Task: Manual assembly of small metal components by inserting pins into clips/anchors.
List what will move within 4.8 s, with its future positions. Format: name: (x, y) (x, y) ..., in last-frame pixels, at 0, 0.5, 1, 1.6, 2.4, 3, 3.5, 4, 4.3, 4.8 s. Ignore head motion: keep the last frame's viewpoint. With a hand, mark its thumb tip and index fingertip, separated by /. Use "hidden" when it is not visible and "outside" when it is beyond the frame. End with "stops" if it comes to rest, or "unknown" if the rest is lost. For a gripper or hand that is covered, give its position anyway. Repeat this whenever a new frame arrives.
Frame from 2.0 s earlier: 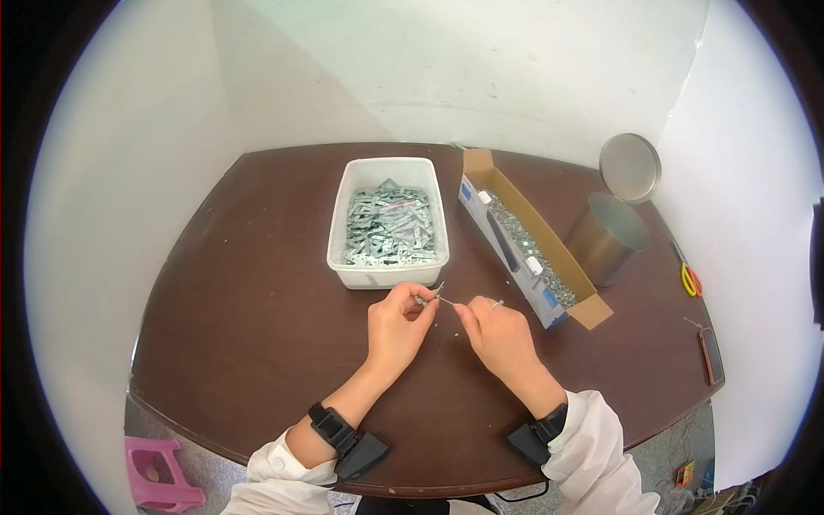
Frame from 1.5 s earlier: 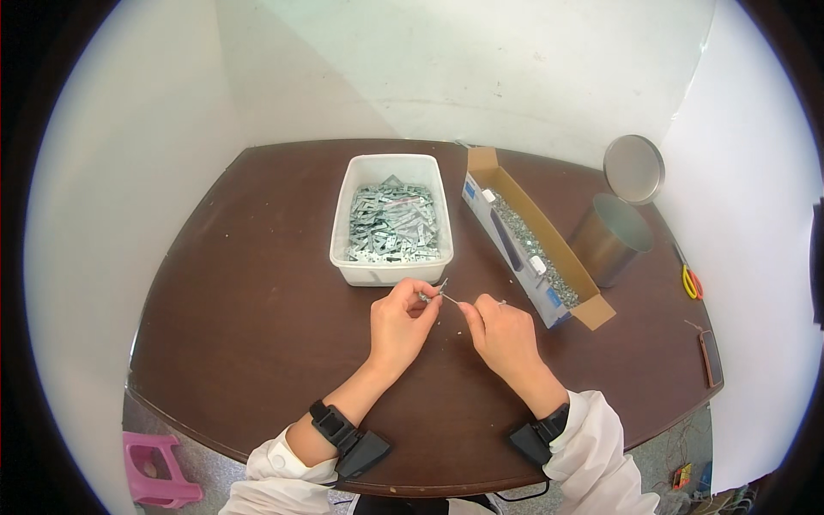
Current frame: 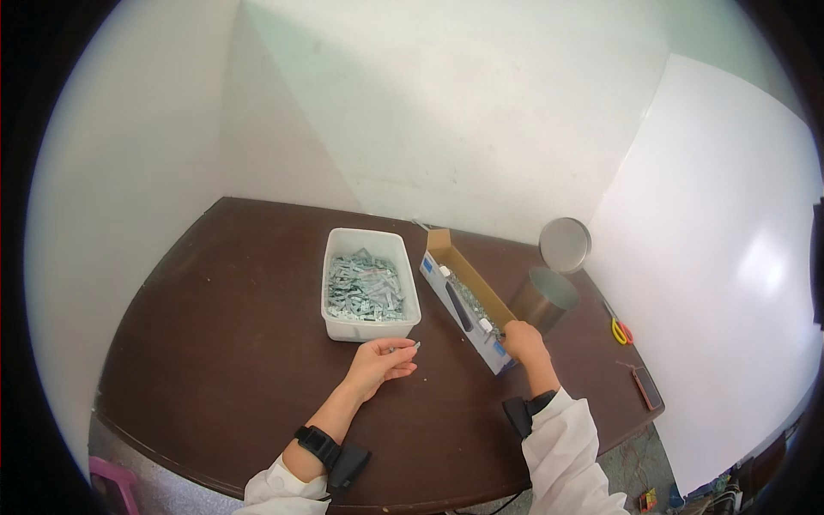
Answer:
small thin screwdriver: hidden (452, 339) (449, 349) (448, 352) (448, 358) (448, 362) (424, 361) stops
small silver metal clip: (411, 346) (412, 345) (400, 352) (405, 357) (405, 355) (404, 355) (393, 346) stops
right hand: (501, 340)/(508, 339) (436, 346)/(437, 351) (425, 357)/(423, 353) (423, 359)/(423, 358) (427, 357)/(428, 354) (427, 360)/(429, 355) (420, 362)/(431, 359) (425, 362)/(437, 361) (428, 360)/(438, 360) (423, 365)/(434, 360)

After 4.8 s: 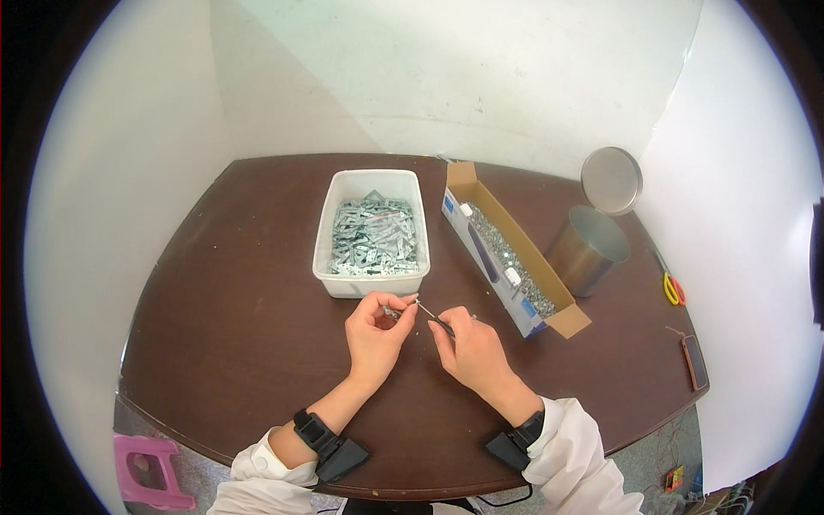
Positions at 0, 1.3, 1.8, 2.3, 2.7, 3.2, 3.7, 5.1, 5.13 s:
small thin screwdriver: (440, 323) (443, 323) (445, 323) (447, 323) (439, 317) (458, 308) (451, 312) hidden hidden
small silver metal clip: (400, 306) (404, 308) (403, 310) (404, 310) (405, 309) (418, 322) (410, 324) hidden hidden
left hand: (411, 307)/(402, 307) (414, 306)/(402, 302) (414, 308)/(401, 304) (416, 309)/(402, 303) (416, 309)/(402, 305) (431, 325)/(418, 310) (431, 325)/(420, 309) (428, 316)/(432, 322) (427, 316)/(431, 322)
right hand: (433, 326)/(446, 320) (438, 327)/(449, 319) (432, 323)/(452, 321) (435, 321)/(452, 319) (439, 319)/(455, 327) (444, 310)/(449, 320) (440, 317)/(445, 316) (616, 208)/(614, 223) (602, 212)/(600, 226)

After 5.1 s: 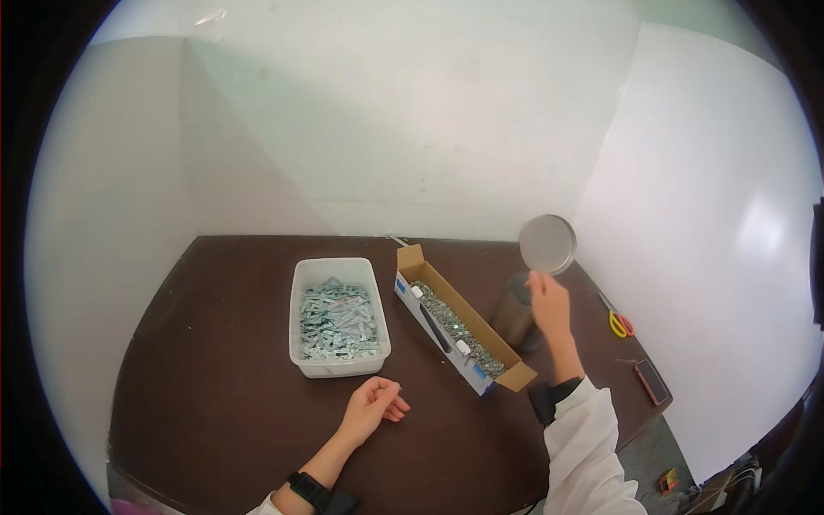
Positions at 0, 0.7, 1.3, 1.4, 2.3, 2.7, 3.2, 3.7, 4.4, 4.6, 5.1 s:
small thin screwdriver: hidden hidden hidden hidden hidden hidden (433, 362) (433, 366) (422, 373) stops
small silver metal clip: hidden hidden (325, 343) (327, 342) (370, 344) (398, 380) (400, 371) (400, 374) stops
left hand: (395, 384)/(399, 389) (336, 333)/(332, 324) (326, 357)/(323, 343) (326, 356)/(323, 342) (365, 333)/(356, 325) (387, 375)/(379, 362) (392, 370)/(394, 360) (404, 382)/(403, 371) (401, 384)/(395, 368) (401, 384)/(397, 368) (398, 378)/(395, 363)
right hand: (540, 274)/(540, 285) (453, 349)/(459, 349) (448, 347)/(450, 346) (445, 345)/(449, 345) (424, 348)/(421, 342) (409, 369)/(406, 369) (409, 374)/(412, 372) (409, 372)/(410, 369) (410, 379)/(409, 380) (410, 378)/(409, 378) (408, 375)/(408, 372)

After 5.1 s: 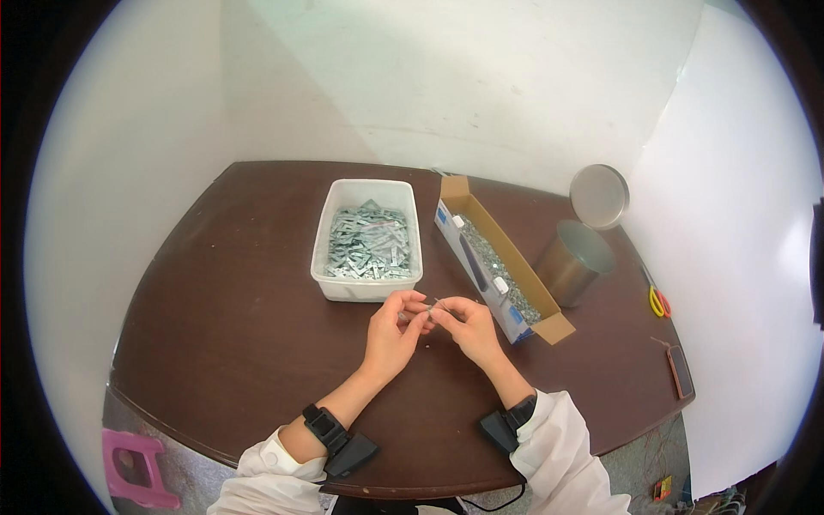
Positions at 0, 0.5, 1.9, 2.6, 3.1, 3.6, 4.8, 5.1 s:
small silver metal clip: (420, 313) (404, 306) (404, 307) (406, 309) (409, 315) (416, 320) (422, 310) (426, 308)
left hand: (423, 314)/(422, 298) (412, 305)/(408, 292) (411, 306)/(405, 292) (413, 310)/(410, 296) (415, 311)/(419, 303) (420, 316)/(426, 307) (421, 317)/(421, 292) (421, 318)/(425, 294)

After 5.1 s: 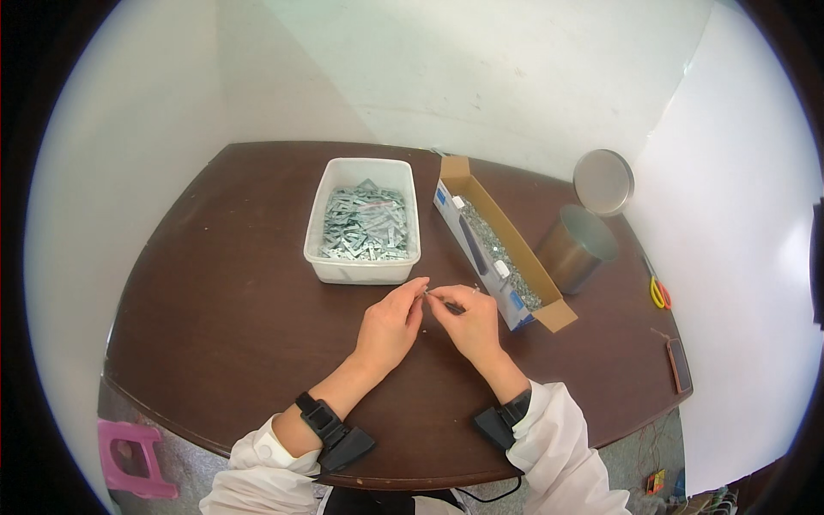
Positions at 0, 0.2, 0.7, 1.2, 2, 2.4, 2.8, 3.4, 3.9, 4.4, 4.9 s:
small thin screwdriver: (452, 306) (446, 304) (431, 297) (430, 293) (428, 292) (445, 291) (463, 290) (487, 289) (472, 304) stops
left hand: (418, 302)/(423, 276) (419, 302)/(422, 277) (415, 301)/(416, 274) (414, 298)/(414, 274) (410, 294)/(405, 271) (418, 299)/(409, 280) (427, 304)/(423, 296) (428, 302)/(423, 297) (433, 309)/(428, 291) (431, 311)/(432, 282) (430, 307)/(430, 282)
right hand: (434, 299)/(436, 291) (433, 297)/(433, 293) (434, 296)/(442, 303) (434, 292)/(440, 302) (431, 294)/(438, 312) (516, 263)/(525, 269) (529, 290)/(531, 287) (458, 296)/(462, 288) (439, 310)/(444, 306) stops

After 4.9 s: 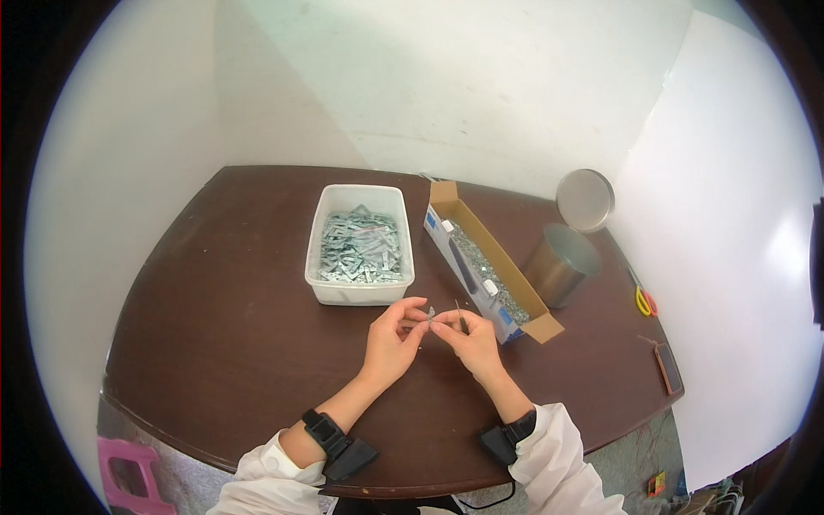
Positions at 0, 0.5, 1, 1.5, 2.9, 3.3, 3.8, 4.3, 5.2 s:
small thin screwdriver: (462, 322) (442, 332) (445, 329) (446, 328) hidden hidden hidden hidden (461, 345)
left hand: (425, 325)/(424, 302) (413, 316)/(408, 296) (412, 319)/(411, 299) (414, 323)/(413, 300) (414, 321)/(412, 298) (410, 311)/(403, 304) (422, 311)/(415, 294) (423, 318)/(423, 312) (427, 333)/(422, 324)
right hand: (436, 325)/(439, 321) (436, 332)/(445, 330) (437, 329)/(443, 325) (438, 326)/(456, 321) (442, 321)/(448, 344) (525, 285)/(529, 296) (522, 310)/(521, 306) (445, 319)/(453, 316) (439, 339)/(442, 331)

